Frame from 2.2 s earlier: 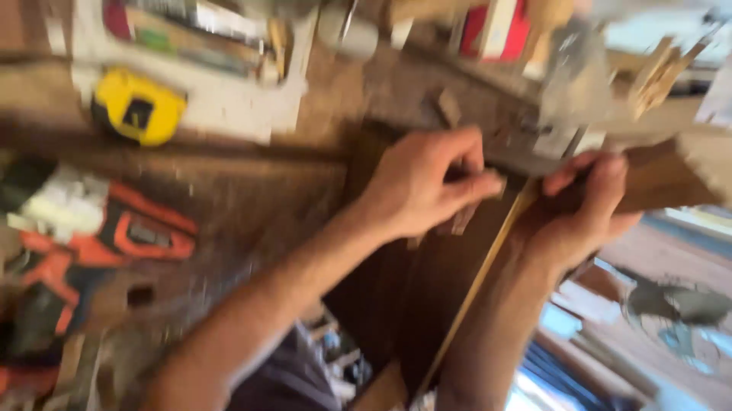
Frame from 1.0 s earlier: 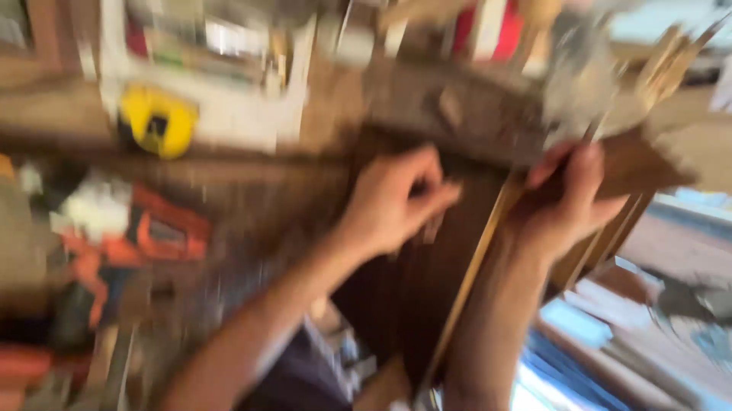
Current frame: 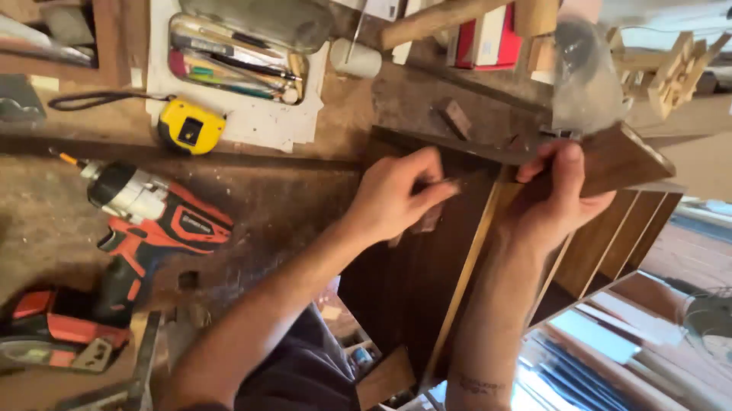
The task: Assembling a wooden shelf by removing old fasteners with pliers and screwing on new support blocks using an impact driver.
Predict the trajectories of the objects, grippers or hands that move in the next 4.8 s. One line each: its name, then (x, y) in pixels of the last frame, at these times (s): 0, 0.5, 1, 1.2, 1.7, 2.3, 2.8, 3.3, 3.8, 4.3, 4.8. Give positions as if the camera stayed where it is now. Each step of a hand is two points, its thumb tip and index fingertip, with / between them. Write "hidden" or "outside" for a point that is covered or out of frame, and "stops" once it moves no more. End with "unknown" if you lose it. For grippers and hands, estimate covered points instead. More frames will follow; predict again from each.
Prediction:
tapered wooden block: (612, 163) (599, 171) (603, 172) (602, 175) (617, 181) (648, 265) (624, 341) (603, 405) outside hidden hidden
reddish-brown sandpaper scrap: (427, 218) (429, 217) (433, 207) (447, 197) (436, 249) (363, 151) (352, 118) stops
left hand: (465, 186)/(443, 183) (467, 194)/(446, 193) (472, 191)/(451, 191) (474, 190)/(446, 188) (458, 266)/(461, 231) (411, 158)/(376, 136) outside outside outside unknown
right hand: (573, 152)/(574, 163) (561, 160)/(574, 167) (569, 160)/(575, 168) (566, 167)/(570, 173) (579, 167)/(577, 169) (606, 244)/(609, 248) (583, 346)/(579, 353) (573, 403)/(589, 392) outside (115, 323)/(147, 295) (92, 307)/(122, 282)

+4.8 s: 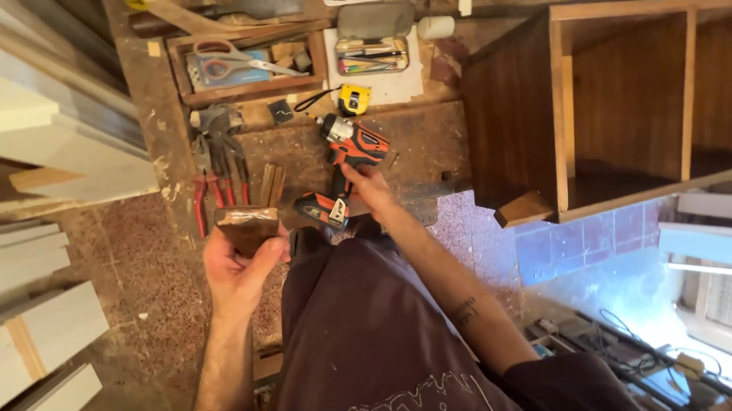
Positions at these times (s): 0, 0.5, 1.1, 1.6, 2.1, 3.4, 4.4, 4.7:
tapered wooden block: (249, 229) (276, 223) (404, 162) (517, 139) (574, 120) (573, 120) (510, 147) (461, 168)
metal screw: hidden hidden hidden hidden (574, 45) (585, 40) (563, 44) (559, 73)
left hand: (279, 241)/(270, 228) (304, 239)/(290, 204) (404, 186)/(393, 141) (525, 135)/(505, 131) (591, 111)/(557, 120) (590, 112)/(554, 115) (521, 144)/(497, 144) (467, 165)/(452, 163)
right hand: (341, 165)/(346, 168) (397, 152)/(403, 151) (646, 92)/(638, 86) (600, 42)/(596, 36) (585, 48)/(584, 44) (620, 26)/(581, 58) (579, 46)/(577, 43) (574, 36)/(572, 59)

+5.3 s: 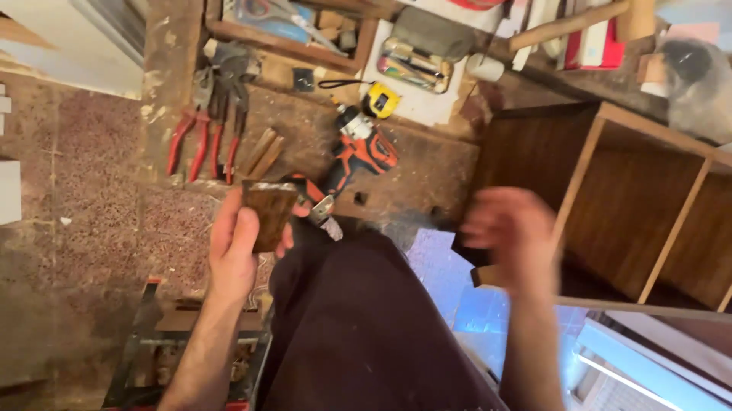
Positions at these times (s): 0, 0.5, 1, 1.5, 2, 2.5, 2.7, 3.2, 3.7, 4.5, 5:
tapered wooden block: (269, 213) (174, 233) (282, 196) (506, 171) (592, 118) (591, 113) (589, 114) (586, 110) (588, 104) (582, 101) (584, 100)
orange and black impact driver: (356, 158) (353, 159) (512, 240) outside (646, 200) (594, 204) (592, 204) (593, 198) (596, 194) stops
left hand: (246, 211)/(274, 194) (139, 233)/(191, 213) (258, 185)/(281, 182) (517, 211)/(508, 140) (596, 117)/(589, 116) (598, 120)/(587, 116) (596, 120)/(585, 116) (593, 118)/(584, 114) (593, 117)/(591, 108) (591, 112)/(584, 105) (588, 113)/(585, 107)
right hand: (506, 196)/(487, 194) (332, 160)/(333, 161) (488, 251)/(479, 209) outside/(723, 258) (667, 193)/(644, 192) (614, 192)/(602, 195) (610, 192)/(599, 196) (611, 187)/(601, 191) (612, 181)/(602, 189) stops

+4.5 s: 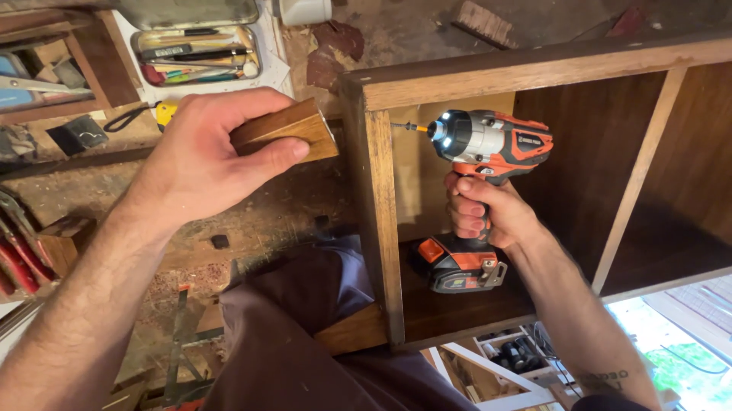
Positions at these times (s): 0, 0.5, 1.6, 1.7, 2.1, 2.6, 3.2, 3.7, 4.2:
tapered wooden block: (288, 132) (294, 127) (301, 117) (299, 116) (265, 136) (295, 194) (306, 114) (313, 119) (313, 119)
orange and black impact driver: (483, 174) (475, 173) (469, 170) (469, 168) (468, 172) (467, 171) (474, 168) stops
left hand: (307, 151)/(307, 129) (307, 149)/(307, 134) (309, 138)/(314, 106) (311, 137)/(313, 108) (276, 152)/(288, 111) (285, 195)/(324, 153) (313, 127)/(325, 94) (320, 132)/(330, 99) (319, 131)/(327, 90)
right hand: (459, 188)/(463, 196) (454, 185)/(455, 195) (450, 181)/(444, 186) stops

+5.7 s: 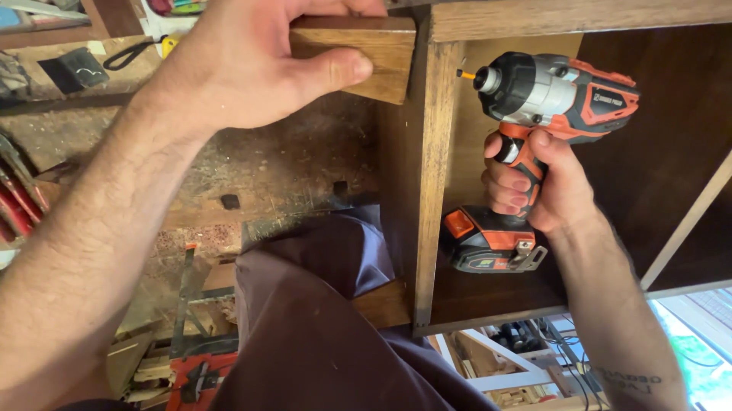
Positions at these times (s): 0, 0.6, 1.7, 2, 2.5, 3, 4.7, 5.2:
orange and black impact driver: (535, 135) (539, 134) (540, 134) (540, 134) (540, 135) (536, 137) (520, 131) (520, 130)
right hand: (537, 138)/(493, 152) (540, 136)/(495, 154) (540, 134)/(499, 157) (543, 138)/(485, 149) (541, 144)/(482, 125) (538, 143)/(482, 127) (522, 138)/(473, 125) (521, 139)/(470, 125)

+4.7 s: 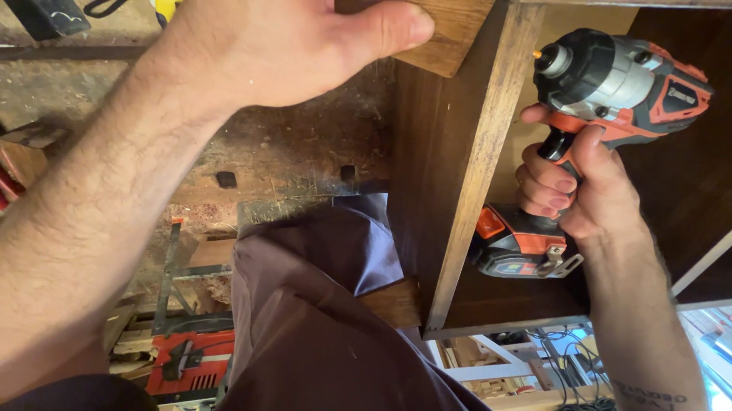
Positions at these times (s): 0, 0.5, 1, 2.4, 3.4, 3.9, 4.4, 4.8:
tapered wooden block: hidden hidden (414, 22) (417, 11) (445, 17) (444, 12) (441, 4) outside
orange and black impact driver: (589, 128) (590, 126) (577, 127) (594, 116) (590, 123) (592, 118) (598, 121) (602, 119)
right hand: (596, 136)/(527, 116) (594, 138)/(524, 116) (584, 134)/(549, 164) (600, 128)/(550, 165) (597, 131)/(540, 132) (601, 127)/(537, 114) (586, 138)/(535, 117) (569, 135)/(547, 146)

